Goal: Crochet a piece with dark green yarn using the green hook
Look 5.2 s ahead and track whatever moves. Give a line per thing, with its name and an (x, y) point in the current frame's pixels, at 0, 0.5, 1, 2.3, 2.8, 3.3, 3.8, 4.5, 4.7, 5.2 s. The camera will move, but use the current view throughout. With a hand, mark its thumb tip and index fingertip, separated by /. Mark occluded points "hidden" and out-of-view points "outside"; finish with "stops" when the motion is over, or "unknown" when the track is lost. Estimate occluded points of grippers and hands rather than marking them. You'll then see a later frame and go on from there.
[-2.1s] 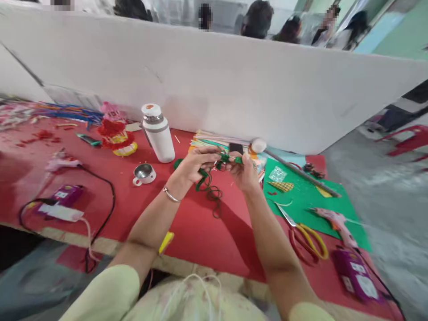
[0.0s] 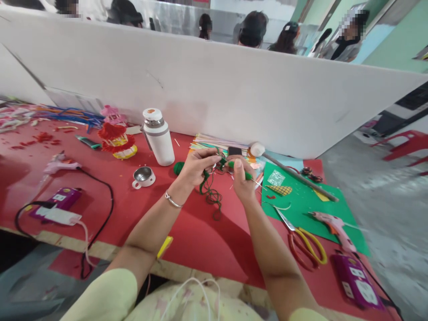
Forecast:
left hand: (223, 158)/(221, 154) (228, 159)/(223, 154) (223, 161)/(221, 156) (215, 166)/(218, 161) (224, 163)/(225, 157) (226, 164)/(223, 153) (226, 160)/(223, 153) (220, 161)/(221, 150) (219, 160)/(220, 150) (218, 167)/(224, 158)
right hand: (237, 160)/(227, 168) (230, 166)/(225, 169) (226, 171)/(226, 164) (233, 176)/(230, 168) (237, 167)/(228, 164) (236, 164)/(228, 162) (226, 170)/(226, 161) (234, 167)/(227, 161) (232, 169)/(229, 162) (235, 177)/(231, 169)

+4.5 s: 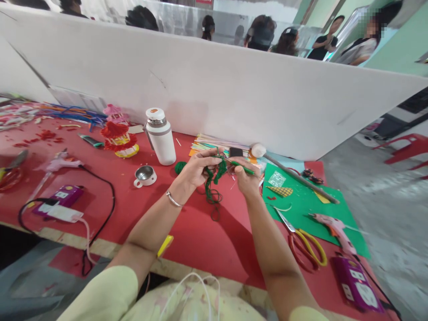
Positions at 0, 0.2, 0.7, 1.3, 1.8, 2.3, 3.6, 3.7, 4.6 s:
green crochet hook: (243, 168) (246, 169) (249, 173) (244, 173) (249, 173) (254, 172) (256, 166) (255, 166) (251, 167)
left hand: (222, 161)/(223, 151) (221, 161)/(222, 151) (220, 167)/(226, 158) (222, 162)/(224, 149) (219, 162)/(221, 151) (223, 166)/(226, 158) stops
right hand: (236, 167)/(228, 161) (233, 170)/(231, 162) (237, 177)/(233, 169) (230, 172)/(229, 162) (232, 175)/(233, 164) (244, 170)/(236, 169) (247, 155)/(243, 162) (247, 156)/(242, 162) (245, 156)/(237, 163)

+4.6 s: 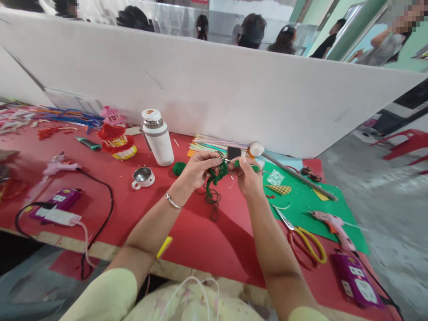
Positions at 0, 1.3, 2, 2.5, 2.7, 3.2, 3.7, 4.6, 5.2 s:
dark green yarn crochet piece: (218, 172) (217, 167) (217, 169) (216, 171) (216, 171) (219, 171) (220, 172) (226, 165) (225, 167)
right hand: (241, 156)/(233, 163) (242, 154)/(238, 160) (242, 155)/(238, 161) (241, 156)/(235, 162) (240, 156)/(235, 163) (240, 155)/(232, 163) (240, 160)/(230, 163) (239, 159)/(233, 155) (227, 165)/(228, 161)

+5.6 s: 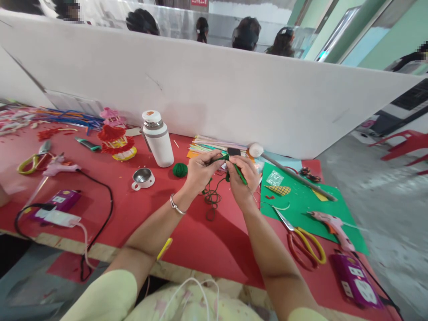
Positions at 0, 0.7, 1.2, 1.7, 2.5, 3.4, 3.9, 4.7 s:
green crochet hook: (240, 175) (248, 168) (246, 167) (247, 168) (248, 167) (247, 168) (239, 153) (247, 168)
dark green yarn crochet piece: (225, 164) (228, 174) (228, 171) (228, 169) (229, 169) (226, 169) (224, 162) (225, 169)
left hand: (226, 162)/(223, 152) (222, 169)/(223, 162) (224, 169)/(224, 160) (224, 167)/(224, 157) (223, 165)/(223, 159) (224, 163)/(223, 159) (219, 154)/(213, 153) (224, 161)/(221, 159)
right hand: (229, 164)/(229, 161) (239, 165)/(234, 167) (237, 163)/(231, 164) (237, 162)/(230, 162) (232, 168)/(234, 164) (233, 166)/(230, 162) (222, 173)/(224, 156) (233, 165)/(228, 161)

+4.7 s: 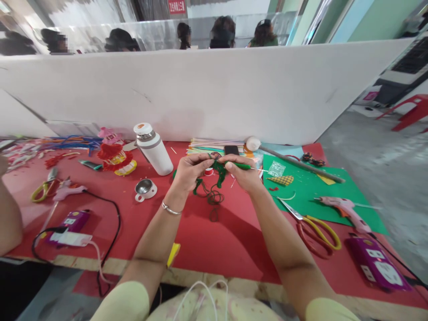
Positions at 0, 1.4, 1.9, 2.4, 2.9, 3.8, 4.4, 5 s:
green crochet hook: (239, 165) (241, 168) (243, 161) (242, 161) (242, 161) (230, 176) (230, 176) (244, 167)
dark green yarn crochet piece: (218, 169) (213, 171) (217, 170) (217, 169) (217, 169) (208, 165) (208, 162) (224, 158)
left hand: (215, 162)/(213, 160) (212, 167)/(214, 161) (215, 168)/(215, 160) (216, 169)/(216, 159) (216, 169)/(216, 159) (209, 162)/(211, 159) (213, 162)/(215, 156) (227, 154)/(231, 151)
right hand: (225, 163)/(220, 161) (222, 166)/(221, 168) (227, 160)/(226, 161) (227, 159)/(225, 161) (227, 159)/(225, 160) (217, 173)/(211, 170) (217, 170)/(211, 166) (231, 159)/(226, 156)

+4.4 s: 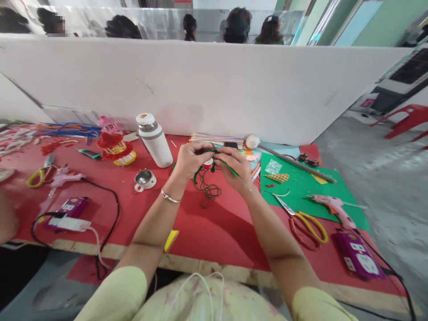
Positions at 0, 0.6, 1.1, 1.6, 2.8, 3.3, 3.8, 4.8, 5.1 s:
green crochet hook: (230, 169) (244, 160) (242, 163) (216, 124) (217, 142) (215, 139) (228, 145) (237, 167) (245, 165)
dark green yarn crochet piece: (210, 154) (226, 151) (218, 159) (198, 132) (196, 146) (197, 143) (210, 149) (217, 149) (215, 154)
left hand: (214, 154)/(216, 149) (228, 147)/(233, 145) (226, 151)/(225, 149) (191, 122)/(183, 125) (190, 140)/(184, 137) (191, 138)/(186, 136) (204, 144)/(199, 141) (218, 147)/(215, 139) (215, 154)/(213, 148)
right hand: (218, 162)/(213, 158) (232, 152)/(228, 149) (227, 156)/(226, 152) unknown

